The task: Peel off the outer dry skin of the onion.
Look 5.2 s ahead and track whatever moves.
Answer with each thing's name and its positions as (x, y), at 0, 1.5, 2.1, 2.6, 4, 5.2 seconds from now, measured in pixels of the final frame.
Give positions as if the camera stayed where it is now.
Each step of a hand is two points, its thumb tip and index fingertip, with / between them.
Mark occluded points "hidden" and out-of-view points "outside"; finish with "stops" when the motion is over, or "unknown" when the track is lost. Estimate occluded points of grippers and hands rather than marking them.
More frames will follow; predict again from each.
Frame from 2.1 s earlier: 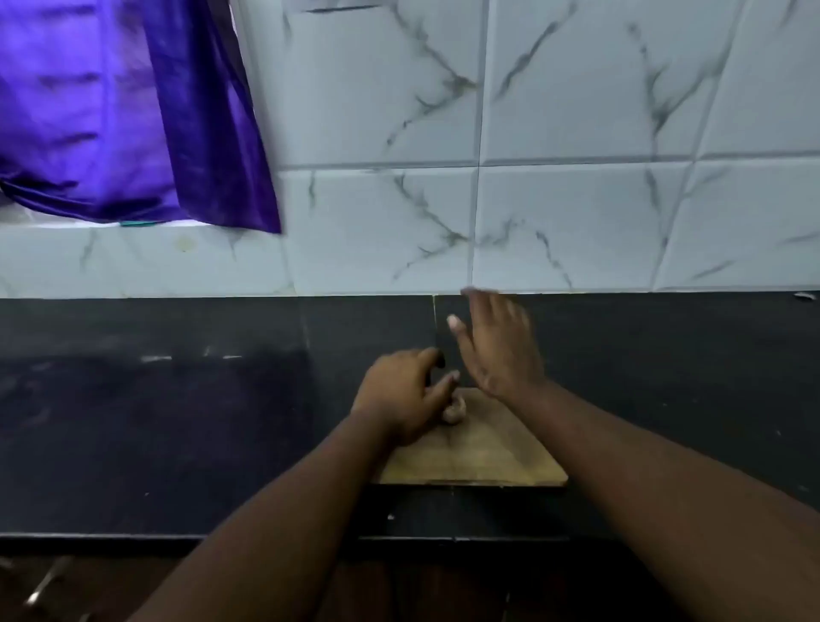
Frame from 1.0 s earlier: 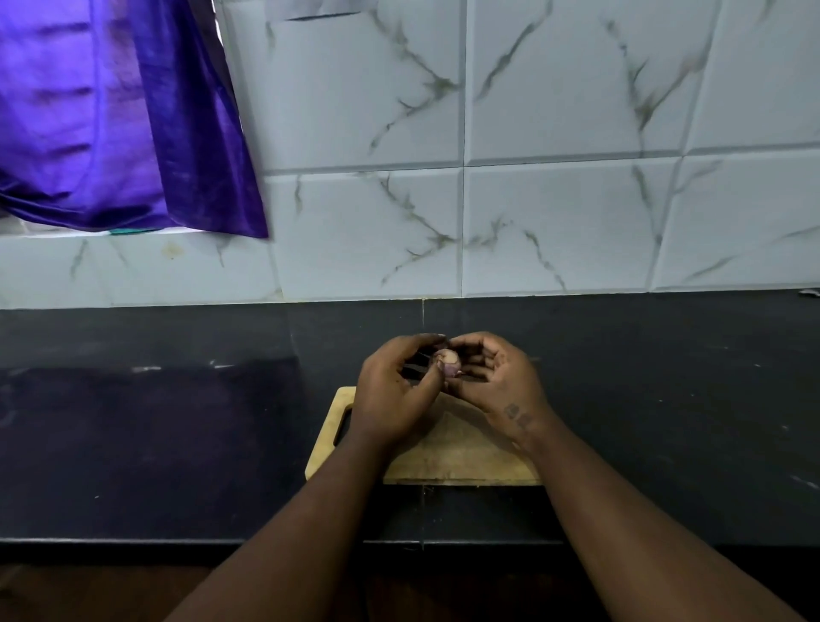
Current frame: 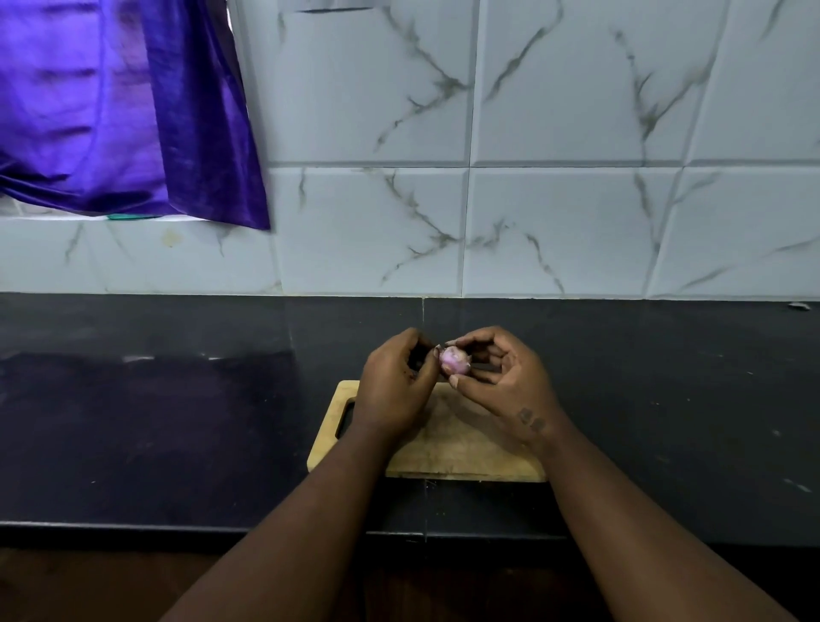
small purple onion: (455, 360) (468, 349) (462, 357) stops
left hand: (435, 353)/(436, 359) (443, 371)/(442, 389) (442, 354)/(444, 348) (436, 356)/(442, 347) (441, 362)/(439, 355) (435, 364)/(439, 360)
right hand: (450, 380)/(459, 348) (466, 356)/(469, 325) (454, 373)/(458, 341) (453, 369)/(458, 338) (455, 372)/(456, 338) (460, 372)/(457, 337)

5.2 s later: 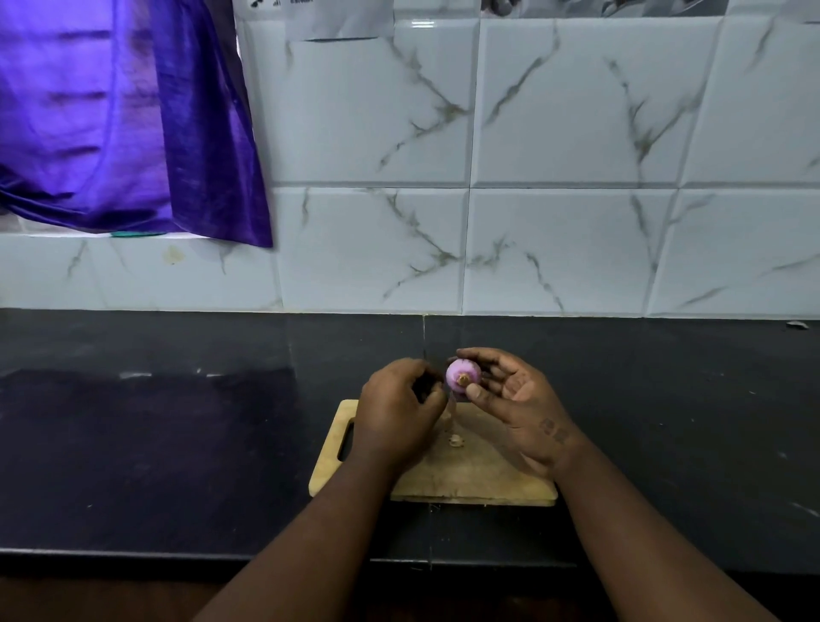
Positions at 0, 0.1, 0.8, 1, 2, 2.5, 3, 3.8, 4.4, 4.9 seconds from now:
left hand: (439, 384)/(442, 381) (445, 383)/(450, 385) (451, 385)/(453, 382) (449, 381)/(454, 381) (451, 383)/(454, 370) (447, 378)/(457, 369) (450, 381)/(450, 366) (450, 374)/(455, 379) (451, 399)/(454, 377) (449, 376)/(450, 393)
right hand: (464, 392)/(461, 357) (464, 393)/(461, 358) (454, 404)/(464, 373) (456, 402)/(466, 372) (458, 401)/(468, 371) (462, 395)/(467, 365) (463, 387)/(461, 362) (462, 388)/(460, 365) (464, 384)/(468, 357) (459, 396)/(463, 366)

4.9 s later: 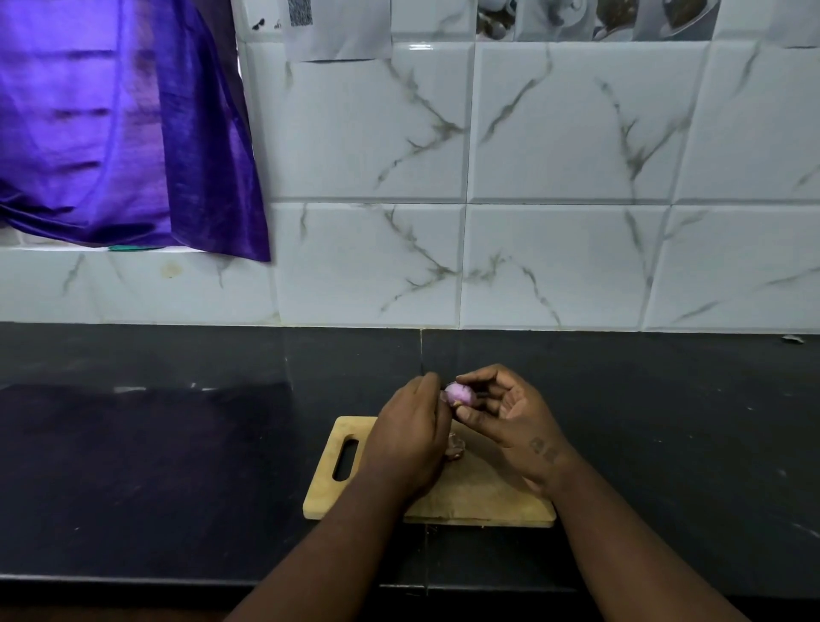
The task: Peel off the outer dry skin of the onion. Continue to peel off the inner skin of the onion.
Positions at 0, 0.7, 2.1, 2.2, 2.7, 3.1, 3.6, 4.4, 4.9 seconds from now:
left hand: (446, 394)/(447, 411) (447, 390)/(446, 413) (455, 400)/(453, 412) (456, 409)/(455, 411) (447, 394)/(445, 408) (455, 400)/(453, 415) (453, 395)/(450, 410) (447, 404)/(447, 408) (438, 392)/(439, 407)
right hand: (455, 414)/(459, 384) (458, 409)/(459, 383) (470, 397)/(455, 375) (469, 397)/(455, 377) (469, 397)/(456, 374) (465, 399)/(460, 378) (467, 396)/(459, 376) (469, 396)/(458, 379) (462, 407)/(459, 378)

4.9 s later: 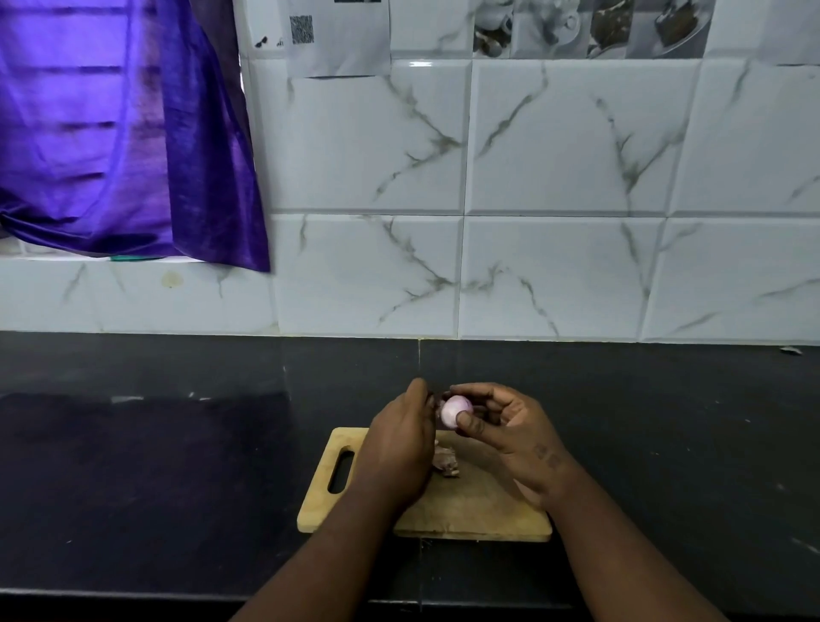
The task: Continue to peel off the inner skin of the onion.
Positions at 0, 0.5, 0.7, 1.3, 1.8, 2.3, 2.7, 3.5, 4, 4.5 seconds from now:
left hand: (433, 403)/(435, 418) (454, 409)/(453, 425) (454, 411)/(454, 428) (437, 407)/(442, 425) (447, 408)/(450, 427) (449, 408)/(448, 422) (437, 399)/(438, 418) (441, 417)/(432, 449) (446, 406)/(455, 396) (448, 412)/(457, 384)
right hand: (457, 419)/(455, 390) (458, 420)/(458, 390) (459, 417)/(459, 391) (471, 403)/(462, 382) (455, 423)/(467, 400) (455, 420)/(465, 401) (460, 415)/(460, 397) (475, 395)/(457, 378) (459, 414)/(454, 393) (461, 417)/(459, 401)

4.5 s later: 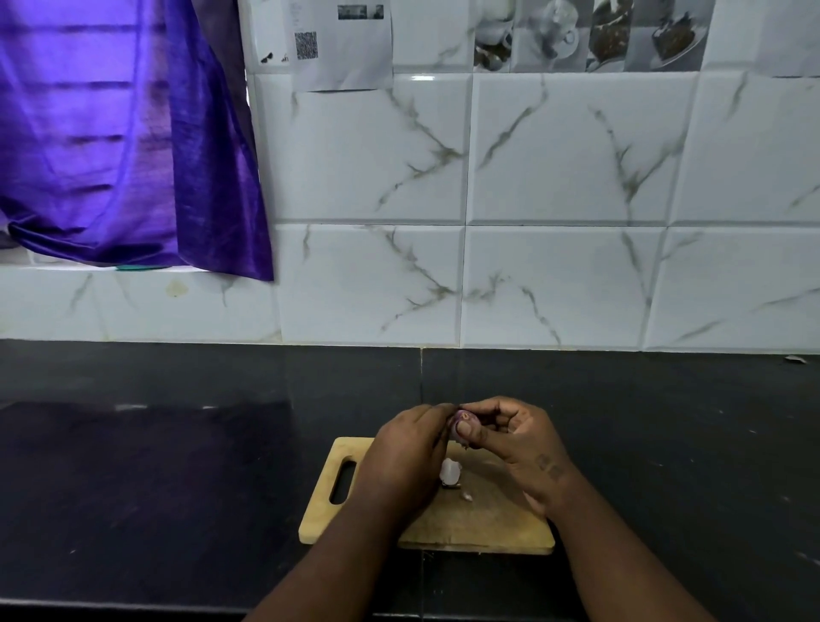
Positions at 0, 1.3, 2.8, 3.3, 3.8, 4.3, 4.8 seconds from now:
left hand: (449, 422)/(458, 394) (454, 418)/(449, 424) (448, 416)/(454, 403) (419, 408)/(424, 414) (450, 422)/(456, 382) (453, 427)/(452, 409) (443, 438)/(443, 434)
right hand: (463, 427)/(461, 411) (453, 430)/(455, 410) (460, 422)/(459, 403) (462, 427)/(454, 401) (464, 415)/(458, 400) (472, 409)/(460, 398) (469, 410)/(462, 399)

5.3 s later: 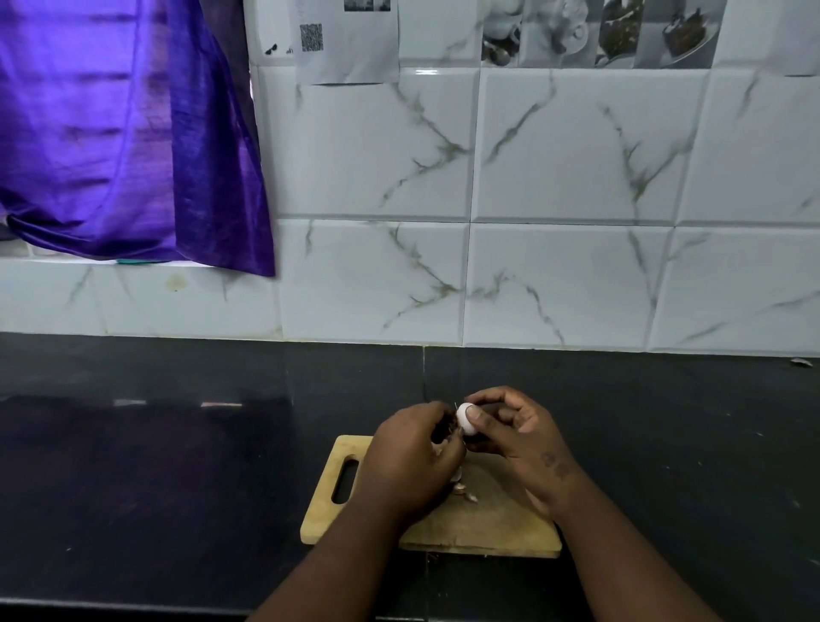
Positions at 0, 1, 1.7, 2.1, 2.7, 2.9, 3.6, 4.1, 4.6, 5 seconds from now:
left hand: (461, 428)/(462, 427) (463, 441)/(461, 434) (467, 421)/(463, 435) (459, 422)/(459, 439) (465, 430)/(463, 431) (439, 419)/(438, 438) (465, 429)/(464, 424) (444, 417)/(444, 436) (458, 424)/(457, 439) (457, 428)/(461, 442)
right hand: (470, 415)/(468, 406) (475, 409)/(465, 404) (486, 402)/(471, 394) (476, 409)/(469, 400) (470, 420)/(466, 406) (470, 424)/(468, 408) (467, 430)/(464, 406) (471, 427)/(469, 398) stops

